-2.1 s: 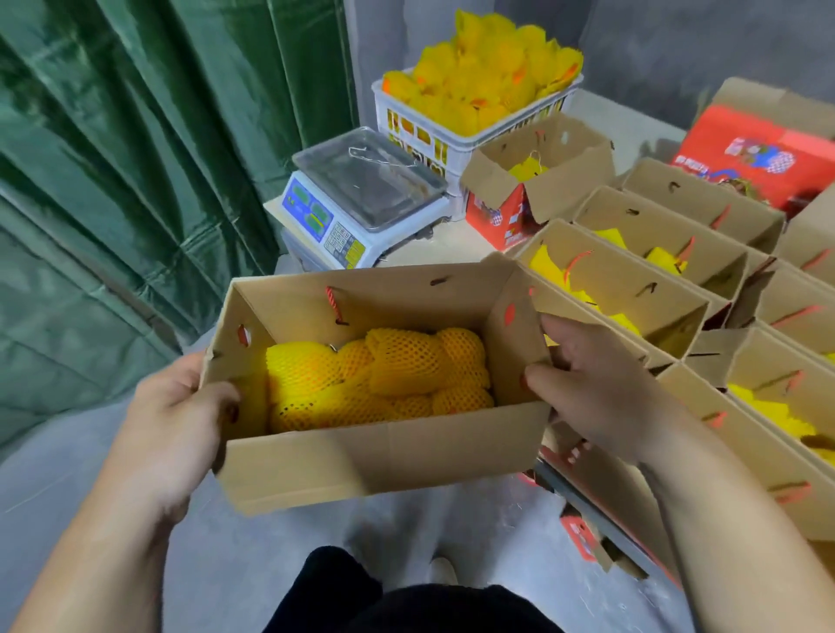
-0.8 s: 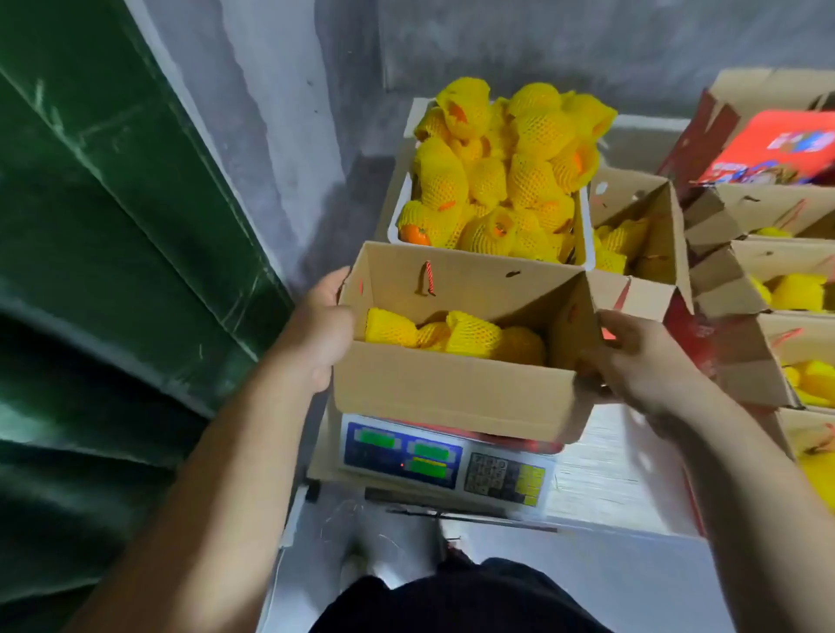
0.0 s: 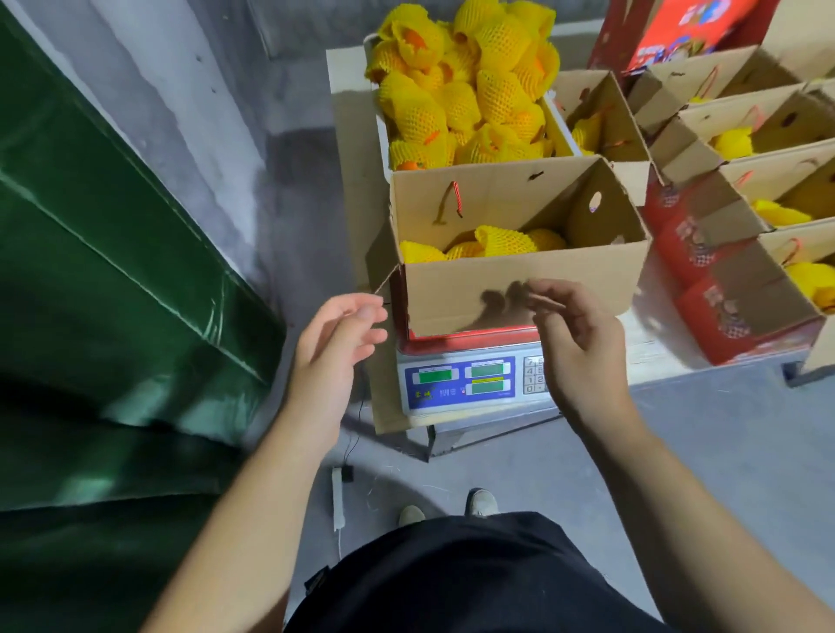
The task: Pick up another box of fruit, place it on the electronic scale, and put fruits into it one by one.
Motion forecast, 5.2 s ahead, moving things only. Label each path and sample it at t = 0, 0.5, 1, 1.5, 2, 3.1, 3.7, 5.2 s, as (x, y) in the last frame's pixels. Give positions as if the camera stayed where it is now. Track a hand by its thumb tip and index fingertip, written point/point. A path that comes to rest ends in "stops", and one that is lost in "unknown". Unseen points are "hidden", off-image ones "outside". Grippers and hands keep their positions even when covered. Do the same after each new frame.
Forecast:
fruit in yellow foam net: (485, 146) (485, 146) (493, 135) (466, 160) (487, 93) (518, 234) (568, 240) (568, 240)
fruit in yellow foam net: (415, 155) (415, 155) (425, 153) (435, 151) (431, 151) (425, 151) (425, 146) (492, 239)
left hand: (370, 314)/(386, 304) (429, 270)/(447, 254) (457, 98)/(469, 95) (440, 168)/(413, 153) (429, 164)/(404, 134) (452, 172)/(405, 125) (458, 93)/(406, 98) (449, 245)/(458, 214)
right hand: (546, 313)/(526, 286) (562, 259)/(541, 246) (496, 134)/(501, 106) (461, 175)/(482, 139) (478, 110)/(496, 60) (518, 254)/(520, 207) (543, 187)/(555, 155) (453, 275)/(492, 188)

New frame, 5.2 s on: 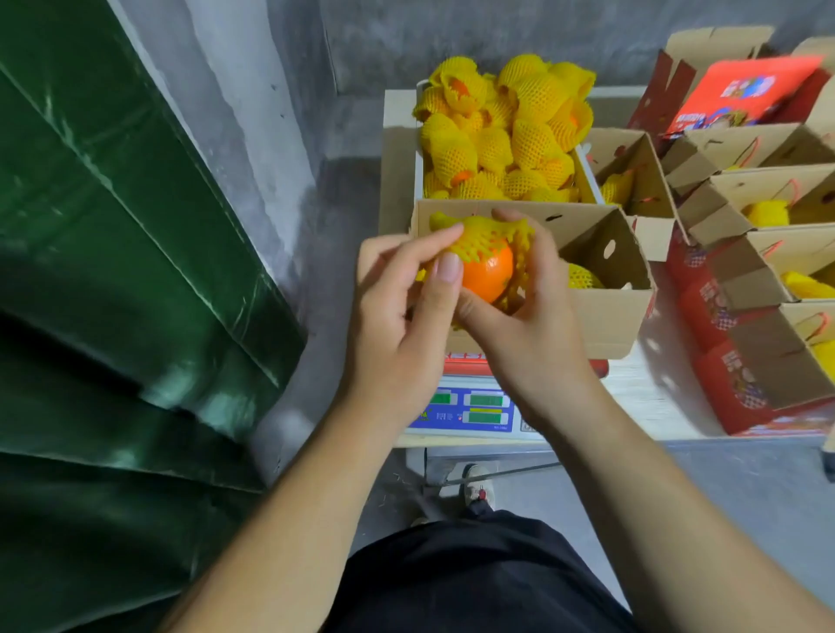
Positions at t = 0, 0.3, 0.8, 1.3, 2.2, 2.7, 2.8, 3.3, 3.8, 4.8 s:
fruit in yellow foam net: (480, 258) (481, 264) (507, 258) (531, 274) stops
fruit in yellow foam net: hidden hidden hidden hidden (548, 177) (538, 189) (538, 200) (540, 199) (557, 180) (462, 253)
fruit in yellow foam net: (453, 155) (453, 155) (453, 155) (453, 155) (453, 155) (451, 139) (445, 151) (447, 161) (456, 159) (392, 265)
left hand: (440, 259)/(455, 234) (437, 263)/(463, 255) (408, 270)/(416, 256) (417, 292)/(433, 277) (431, 234)/(447, 217) (486, 136)/(468, 125) (478, 126)/(438, 129) (482, 162)/(433, 128) (476, 95)/(468, 119) (390, 247)/(406, 241)
right hand: (442, 288)/(491, 216) (486, 235)/(494, 214) (488, 265)/(494, 256) (442, 318)/(440, 268) (476, 239)/(475, 196) (535, 206)/(544, 179) (527, 214)/(547, 191) (529, 201)/(547, 192) (543, 162)/(554, 154) (458, 246)/(476, 189)

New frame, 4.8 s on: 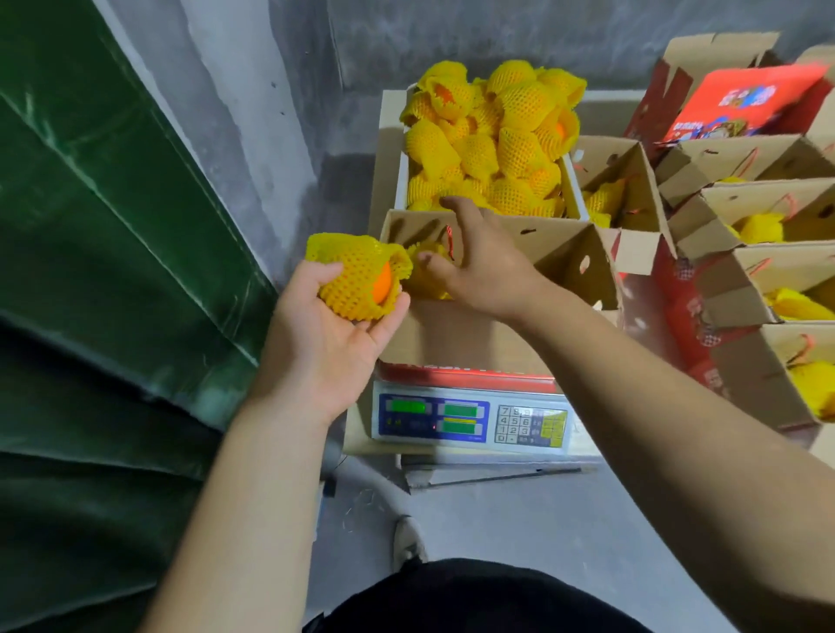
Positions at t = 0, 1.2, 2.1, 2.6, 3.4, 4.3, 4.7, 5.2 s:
fruit in yellow foam net: (428, 268) hidden (415, 285) stops
fruit in yellow foam net: (359, 277) (455, 346) (530, 272) stops
fruit in yellow foam net: (526, 106) (526, 106) (526, 106) (526, 106) (526, 106) (522, 107) (550, 48) (517, 170)
fruit in yellow foam net: (450, 98) (450, 98) (450, 98) (450, 98) (450, 98) (459, 95) (487, 53) (365, 219)
left hand: (344, 264)/(365, 256) (408, 387)/(396, 357) (384, 377)/(392, 355) (379, 308)/(377, 290) (462, 140)/(471, 130) (474, 126)/(457, 89) (519, 31)/(497, 47) (366, 177)/(368, 197)
right hand: (420, 261)/(443, 203) (464, 383)/(474, 299) (489, 357)/(480, 296) (464, 323)/(456, 279) (545, 150)/(553, 119) (513, 127)/(522, 90) (542, 37)/(551, 53) (483, 175)/(515, 149)

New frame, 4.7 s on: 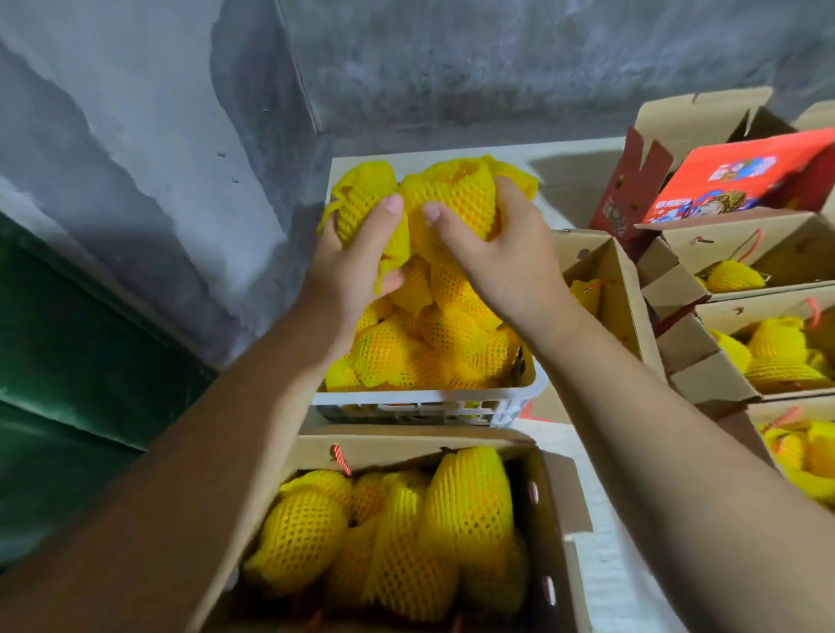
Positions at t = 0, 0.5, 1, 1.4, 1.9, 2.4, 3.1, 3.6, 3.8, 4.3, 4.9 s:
fruit in yellow foam net: (453, 209) (363, 520) (316, 563) hidden hidden hidden hidden hidden hidden (368, 494) (368, 494)
fruit in yellow foam net: (368, 215) (162, 532) outside outside outside outside outside (292, 509) (278, 500) stops
left hand: (397, 201)/(386, 198) (48, 610)/(142, 525) outside outside outside outside outside outside outside outside outside
right hand: (432, 207)/(459, 205) outside/(329, 528) outside/(337, 519) outside outside outside outside (191, 629)/(271, 497) outside outside outside

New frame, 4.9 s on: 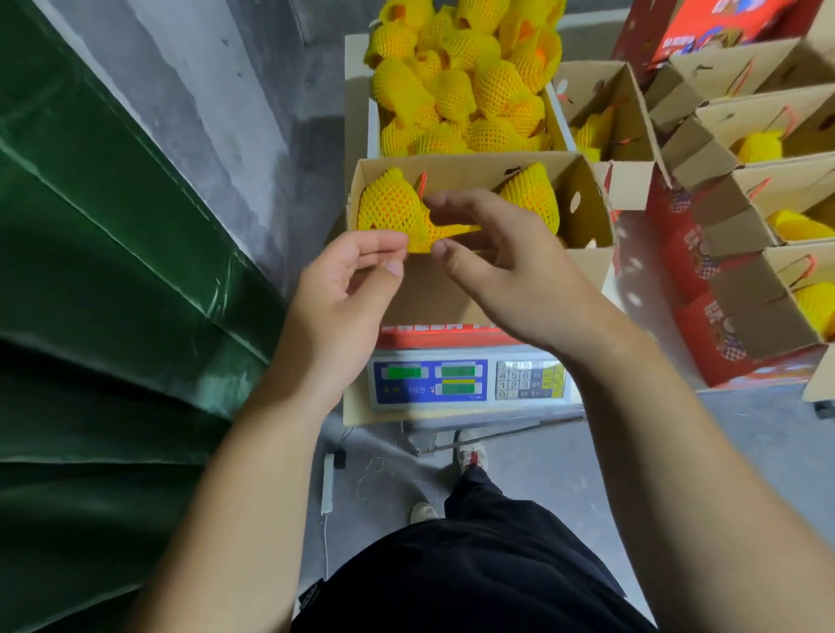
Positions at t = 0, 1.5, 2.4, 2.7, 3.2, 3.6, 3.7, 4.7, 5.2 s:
fruit in yellow foam net: (536, 59) (543, 75) (469, 139) (444, 195) (448, 226) stops
left hand: (396, 258)/(411, 235) (502, 92)/(510, 79) (436, 98)/(427, 106) (373, 189)/(384, 187) (346, 290)/(367, 283) (374, 311)/(389, 291) (373, 309)/(389, 290) (392, 191)/(403, 176) (436, 124)/(449, 102)
right hand: (441, 243)/(433, 203) (534, 85)/(558, 48) (486, 100)/(470, 70) (429, 197)/(450, 135) (408, 309)/(407, 228) (432, 310)/(420, 250) (435, 313)/(423, 253) (477, 175)/(465, 141) (477, 103)/(511, 71)

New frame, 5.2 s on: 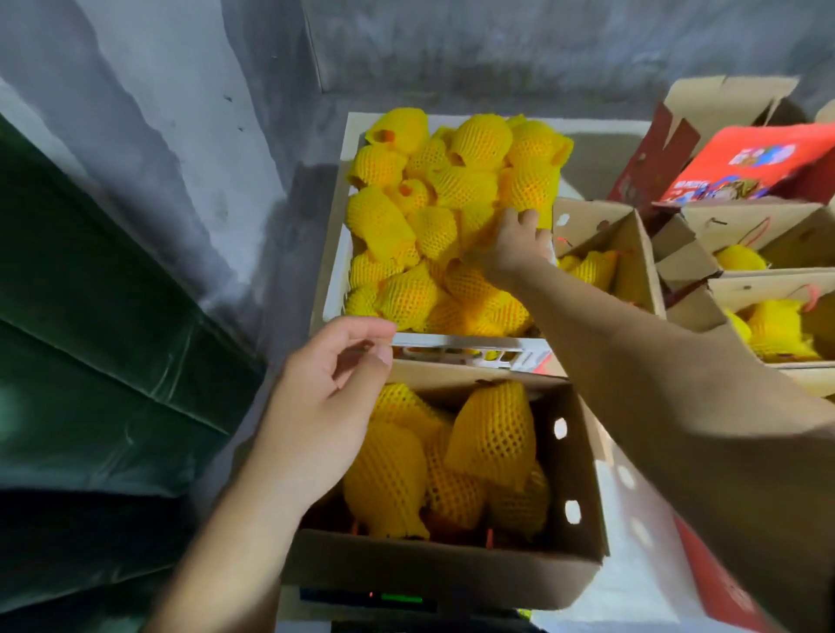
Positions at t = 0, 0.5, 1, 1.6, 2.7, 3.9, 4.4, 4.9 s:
fruit in yellow foam net: (325, 406) (331, 402) (338, 398) (350, 417) (389, 410) (430, 253) (407, 267) (407, 267)
fruit in yellow foam net: (485, 232) (488, 219) (507, 263) (510, 256) stops
fruit in yellow foam net: (410, 296) (410, 296) (410, 296) (400, 302) (451, 293) (498, 299) (500, 275) (278, 492)
left hand: (384, 350)/(402, 329) (386, 375)/(403, 353) (360, 441)/(364, 394) (377, 441)/(333, 385) (378, 341)/(366, 336) (441, 205)/(409, 203) (369, 322)/(385, 293) (255, 555)/(270, 520)
right hand: (462, 251)/(505, 216) (468, 250)/(506, 205) (478, 328)/(501, 277) (404, 327)/(420, 273) (434, 269)/(459, 256) (486, 324)/(514, 272) (484, 274)/(484, 243) (379, 497)/(407, 411)

